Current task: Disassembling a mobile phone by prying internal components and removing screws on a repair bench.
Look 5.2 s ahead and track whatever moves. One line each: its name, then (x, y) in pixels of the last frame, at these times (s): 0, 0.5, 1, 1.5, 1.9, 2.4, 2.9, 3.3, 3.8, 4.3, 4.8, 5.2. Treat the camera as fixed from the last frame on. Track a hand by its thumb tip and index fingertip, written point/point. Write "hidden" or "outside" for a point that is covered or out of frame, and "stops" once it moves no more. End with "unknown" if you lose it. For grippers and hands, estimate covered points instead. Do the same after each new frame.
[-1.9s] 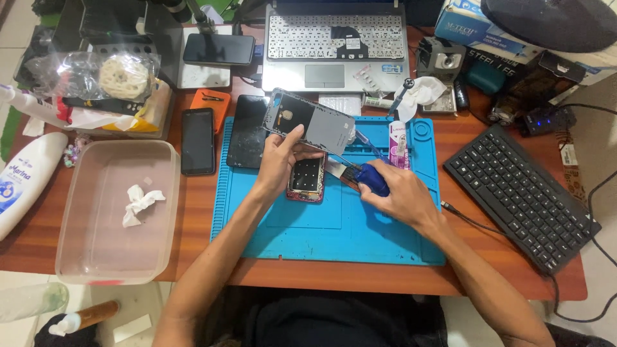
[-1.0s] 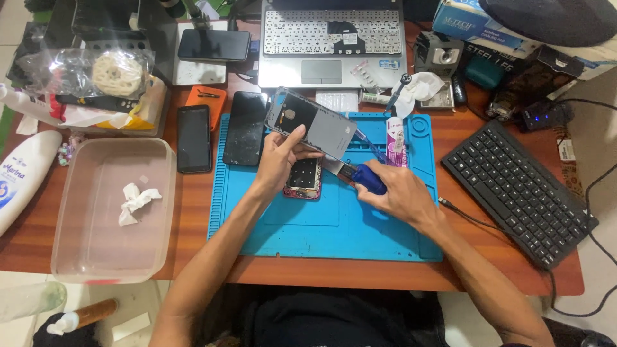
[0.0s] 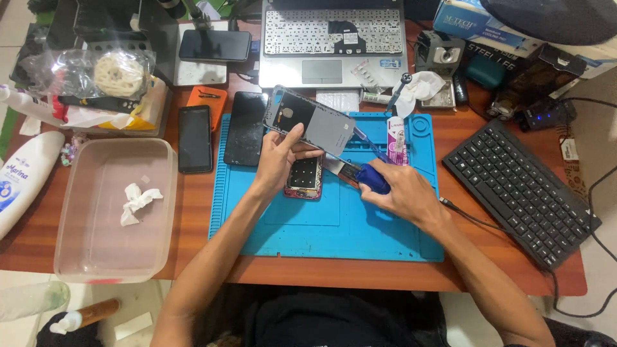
gray phone back cover: (309, 121) (303, 117) (309, 120) (313, 122) (313, 122) (314, 125) (314, 127) (314, 126) (316, 127) stops
right hand: (360, 186)/(367, 174) (361, 185)/(368, 172) (360, 180)/(369, 160) (359, 181)/(368, 162) (360, 181)/(368, 163) (359, 183)/(367, 165) (358, 188)/(365, 175) stops

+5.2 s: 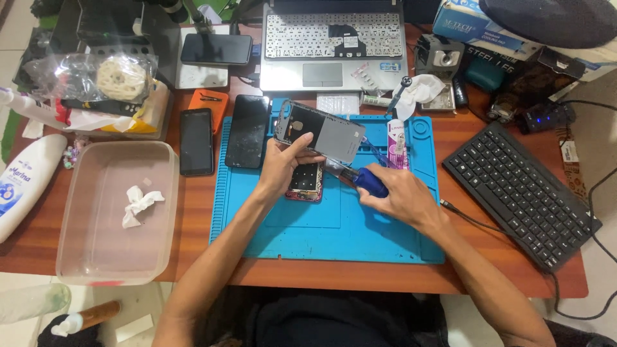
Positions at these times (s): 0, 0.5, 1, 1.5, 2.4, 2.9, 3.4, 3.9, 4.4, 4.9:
gray phone back cover: (319, 131) (324, 134) (327, 136) (322, 131) (321, 130) (318, 127) (316, 129) (323, 149) (346, 200) (353, 214)
blue electric rotary tool: (371, 182) (369, 184) (368, 183) (372, 179) (370, 181) (372, 178) (379, 177) (388, 173) (382, 187) (379, 193)
left hand: (315, 134)/(313, 136) (318, 138)/(318, 138) (322, 140)/(322, 138) (311, 129)/(316, 134) (309, 129)/(314, 134) (305, 126)/(313, 131) (304, 125)/(313, 130) (318, 136)/(319, 144) (350, 192)/(350, 177) (333, 172)/(329, 175)
right hand: (357, 192)/(364, 180) (355, 192)/(362, 179) (353, 192)/(360, 179) (358, 188)/(366, 169) (358, 191)/(363, 177) (358, 189)/(365, 171) (364, 184)/(364, 168) (377, 175)/(370, 169) (374, 195)/(359, 186) (367, 198)/(360, 201)

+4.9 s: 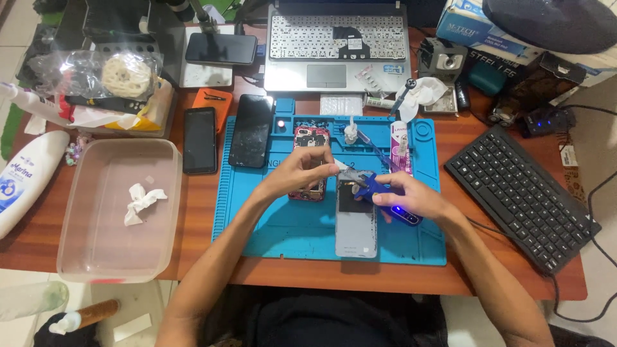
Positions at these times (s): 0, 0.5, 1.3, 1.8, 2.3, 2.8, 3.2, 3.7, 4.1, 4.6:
gray phone back cover: (356, 214) (370, 215) (390, 228) (437, 206) (398, 189) (403, 188) (393, 196) (396, 231) (406, 247) (411, 224)
blue electric rotary tool: (382, 194) (388, 196) (413, 217) (471, 198) (428, 180) (431, 180) (417, 186) (416, 213) (429, 229) (441, 207)
left hand: (337, 172)/(333, 175) (332, 184)/(345, 183) (338, 224)/(325, 226) (279, 168)/(272, 174) (308, 112)/(309, 119) (317, 116)/(314, 120) (347, 179)/(350, 159) (344, 212)/(345, 219) (352, 242)/(339, 241) (296, 149)/(294, 145)
right hand: (370, 198)/(363, 202) (377, 215)/(373, 200) (407, 241)/(395, 221) (462, 228)/(452, 200) (414, 201)/(415, 190) (416, 199)/(417, 190) (404, 206)/(402, 190) (407, 236)/(387, 211) (426, 251)/(418, 243) (430, 232)/(431, 225)

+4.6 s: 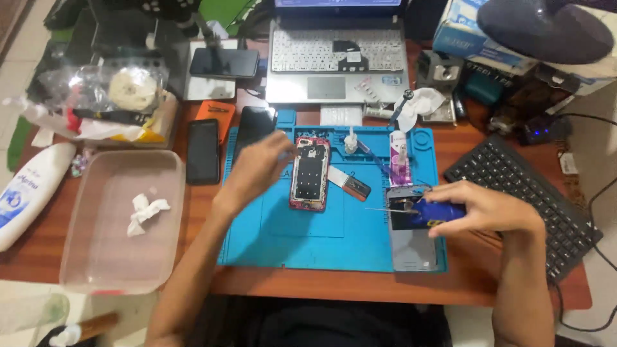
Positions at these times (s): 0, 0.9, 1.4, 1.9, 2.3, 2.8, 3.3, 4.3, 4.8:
gray phone back cover: (411, 229) (382, 206) (327, 132) (332, 131) (341, 142) (342, 132) (343, 132) (347, 137) (351, 144)
blue electric rotary tool: (440, 212) (415, 192) (408, 173) (393, 182) (389, 187) (390, 184) (389, 185) (392, 180) (394, 184)
left hand: (295, 157)/(293, 152) (369, 198)/(378, 174) (313, 132)/(321, 137) (320, 145)/(322, 143) (322, 143)/(333, 142) (323, 148)/(320, 129) (323, 150)/(321, 130) (323, 147)/(328, 130) (325, 148)/(331, 135)
right hand: (429, 237)/(431, 230) (405, 214)/(394, 195) (393, 182)/(392, 171) (377, 190)/(379, 177) (378, 195)/(377, 175) (379, 191)/(382, 173) (377, 194)/(382, 173) (380, 188)/(383, 168) (380, 193)/(385, 173)

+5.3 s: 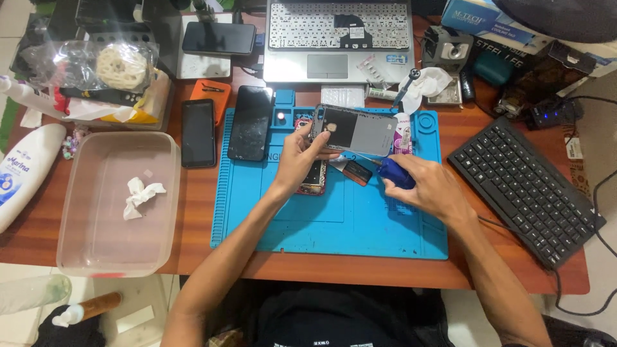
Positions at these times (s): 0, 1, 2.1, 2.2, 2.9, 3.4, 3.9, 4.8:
gray phone back cover: (355, 130) (353, 126) (338, 103) (335, 104) (325, 105) (331, 108) (315, 107) (315, 112)
left hand: (327, 135)/(333, 121) (327, 133)/(331, 118) (333, 142)/(321, 119) (334, 143)/(325, 118) (328, 137)/(326, 111) (325, 138)/(326, 110) (330, 139)/(327, 117) (340, 139)/(344, 131)
right hand: (382, 182)/(387, 161) (381, 178)/(388, 156) (384, 174)/(390, 151) (385, 175)/(390, 152) (382, 175)/(389, 154) (381, 175)/(391, 155) (382, 170)/(390, 148) (378, 176)/(389, 155)

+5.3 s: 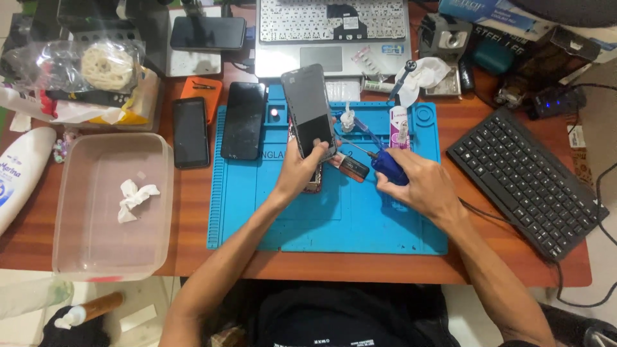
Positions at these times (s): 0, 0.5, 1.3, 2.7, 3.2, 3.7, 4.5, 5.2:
gray phone back cover: (309, 112) (304, 113) (305, 113) (294, 109) stops
left hand: (335, 140)/(342, 133) (335, 139)/(341, 130) (339, 138)/(342, 134) (321, 131)/(328, 123) (321, 134)/(329, 126) stops

